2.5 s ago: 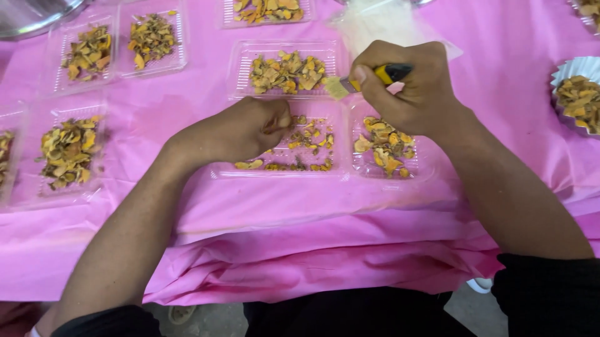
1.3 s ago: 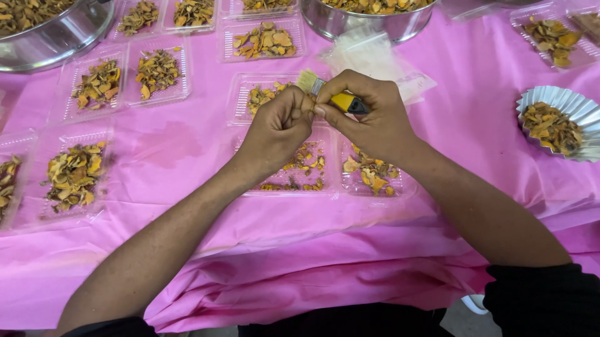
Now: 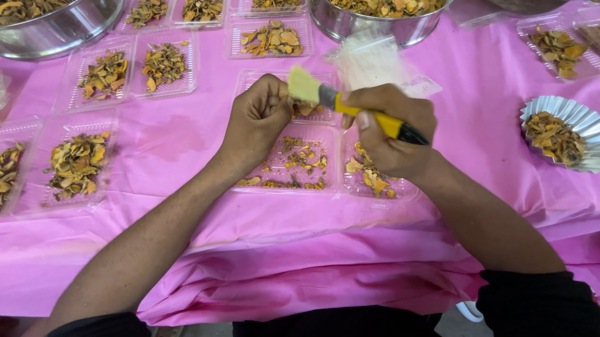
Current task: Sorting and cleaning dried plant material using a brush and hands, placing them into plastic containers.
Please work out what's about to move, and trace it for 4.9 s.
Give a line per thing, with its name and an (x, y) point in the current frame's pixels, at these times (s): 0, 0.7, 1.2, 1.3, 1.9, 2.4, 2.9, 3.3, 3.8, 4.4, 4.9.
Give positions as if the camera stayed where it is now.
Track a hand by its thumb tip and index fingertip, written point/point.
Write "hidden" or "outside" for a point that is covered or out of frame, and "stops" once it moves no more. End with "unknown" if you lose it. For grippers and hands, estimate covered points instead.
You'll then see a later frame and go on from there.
yellow-handled paintbrush: (358, 110) (335, 98) (333, 105) (332, 104) (363, 119) (359, 121) (368, 78) (340, 101) (397, 66) (353, 92) (332, 111)
small dried root chip: hidden (317, 116) (314, 116) (313, 116) (290, 103) (301, 108) (312, 113) (323, 126) hidden hidden hidden
small dried root chip: hidden hidden hidden hidden hidden hidden hidden hidden hidden (304, 149) (314, 138)
left hand: (290, 104)/(291, 106) (310, 125)/(316, 128) (311, 125)/(313, 129) (311, 124)/(311, 130) (288, 109)/(286, 114) (291, 111)/(289, 117) (304, 119)/(298, 131) (317, 132)/(308, 143) (267, 161)/(243, 167) (297, 153)/(286, 159) (311, 142)/(303, 147)
right hand: (358, 113)/(341, 105) (320, 114)/(315, 112) (317, 118)/(313, 113) (316, 119)/(313, 111) (371, 114)/(348, 106) (369, 121)/(347, 111) (360, 95)/(341, 93) (327, 122)/(327, 121) (385, 78)/(376, 86) (341, 116)/(336, 115) (317, 134)/(317, 131)

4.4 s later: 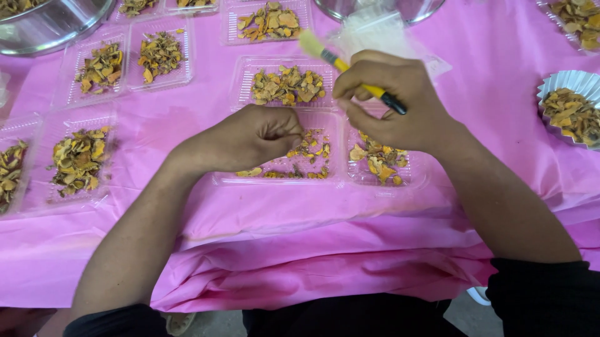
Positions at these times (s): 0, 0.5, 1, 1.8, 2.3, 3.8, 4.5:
yellow-handled paintbrush: (352, 74) (331, 95) (330, 94) (353, 95) (342, 116) (367, 77) (367, 100)
small dried root chip: (304, 137) (314, 125) (313, 120) (277, 81) (280, 86) hidden hidden
left hand: (298, 141)/(286, 148) (311, 129)/(303, 135) (311, 124)/(296, 131) (277, 90)/(278, 94) (277, 92)/(279, 94) (290, 95)/(283, 108) (285, 88)/(280, 103)
right hand: (341, 101)/(335, 100) (316, 120)/(316, 117) (318, 117)/(315, 114) (371, 95)/(341, 93) (356, 106)/(332, 112) (359, 79)/(349, 69) (362, 104)/(350, 97)

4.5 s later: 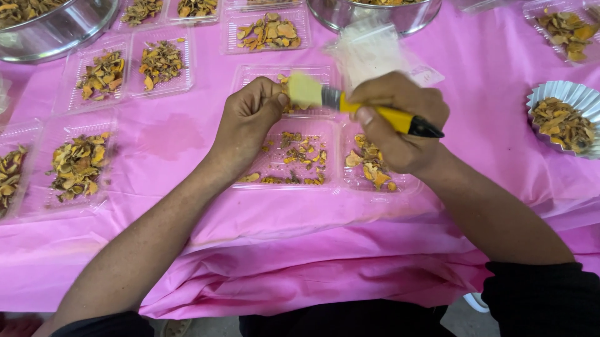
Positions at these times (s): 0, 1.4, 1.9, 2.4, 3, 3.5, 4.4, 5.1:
yellow-handled paintbrush: (365, 108) (367, 81) (326, 107) (329, 99) (329, 98) (339, 117) (322, 100) (357, 107)
small dried root chip: hidden hidden (310, 125) (311, 119) (308, 116) (278, 92) (304, 114) hidden
left hand: (284, 95)/(280, 110) (293, 140)/(284, 151) (310, 123)/(309, 132) (307, 125)/(311, 128) (305, 126)/(305, 126) (281, 106)/(282, 105) (301, 117)/(304, 123) (283, 109)/(281, 114)
right hand: (359, 112)/(348, 104) (357, 89)/(349, 96) (311, 128)/(308, 119) (313, 118)/(309, 112) (313, 113)/(311, 108) (346, 110)/(330, 114) (309, 117)/(299, 114) (352, 110)/(338, 96)

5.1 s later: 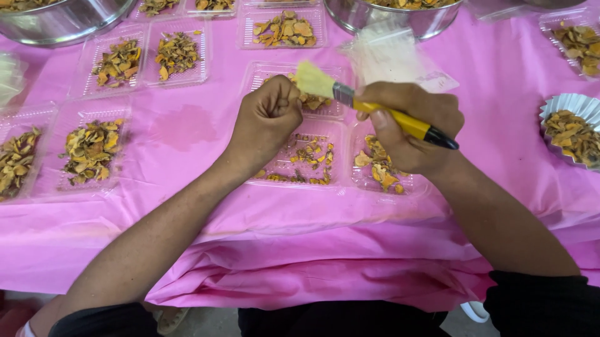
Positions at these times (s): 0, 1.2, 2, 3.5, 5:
yellow-handled paintbrush: (375, 108) (416, 66) (360, 97) (338, 113) (372, 113)
small dried root chip: hidden hidden hidden (322, 115) (304, 105)
left hand: (297, 107)/(296, 111) (313, 133)/(309, 139) (313, 150)/(309, 162) (320, 120)/(320, 130) (305, 107)/(291, 119)
right hand: (369, 110)/(357, 96) (407, 75)/(392, 73) (361, 103)/(349, 105) (331, 123)/(328, 129) (373, 110)/(358, 106)

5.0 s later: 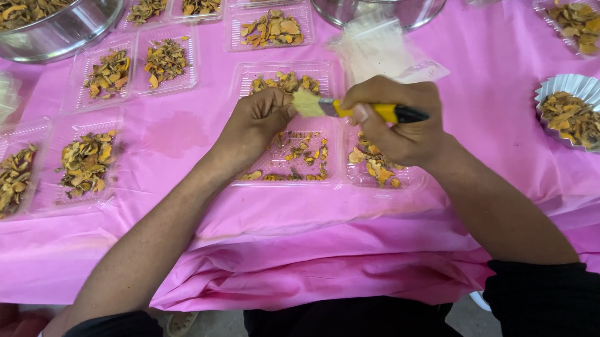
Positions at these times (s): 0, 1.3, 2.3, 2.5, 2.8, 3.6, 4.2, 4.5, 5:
yellow-handled paintbrush: (358, 110) (362, 103) (365, 74) (330, 100) (344, 88) (330, 101) (339, 72) (330, 89) (326, 92)
long yellow dried root slice: (251, 175) (251, 175) (251, 175) (251, 175) (251, 175) hidden hidden hidden (311, 126)
small dried root chip: (293, 105) (289, 99) (301, 101) (317, 116) (326, 109) hidden hidden hidden hidden
left hand: (294, 106)/(281, 120) (288, 102)/(292, 116) (294, 102)/(299, 122) (312, 118)/(312, 136) (320, 114)/(320, 132) (292, 155)/(283, 160) (259, 167)/(259, 171) (298, 128)/(292, 133) (307, 109)/(310, 118)
right hand: (359, 106)/(344, 103) (363, 96)/(348, 98) (355, 81)/(338, 86) (314, 123)/(310, 110) (327, 112)/(328, 108) (328, 114)/(323, 118) (342, 83)/(329, 89) (325, 105)/(317, 101) (314, 111)/(311, 108)

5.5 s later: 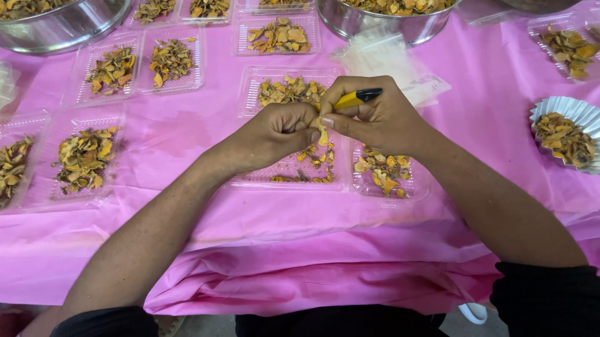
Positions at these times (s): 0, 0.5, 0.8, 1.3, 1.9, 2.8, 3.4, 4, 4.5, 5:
yellow-handled paintbrush: (336, 104) (369, 85) (361, 117) (349, 119) (348, 119) (351, 120) (360, 135) (334, 83) (329, 101) (327, 109)
long yellow dried root slice: (322, 132) (295, 98) (289, 89) (288, 91) (284, 87) (289, 90) (296, 100) (314, 119) (312, 111) (313, 118)
left hand: (318, 135)/(317, 140) (296, 99)/(271, 110) (290, 103)/(285, 110) (296, 105)/(294, 109) (287, 100)/(286, 106) (289, 105)/(289, 110) (295, 110)/(294, 116) (311, 126)/(293, 135) (304, 116)/(312, 118) (312, 129)/(311, 132)
right hand: (326, 121)/(326, 118) (374, 80)/(360, 75) (360, 113)/(349, 116) (354, 118)/(344, 122) (350, 129)/(339, 122) (354, 121)/(342, 124) (357, 127)/(342, 127) (319, 120)/(313, 113) (323, 126)/(314, 132) (321, 134)/(313, 141)

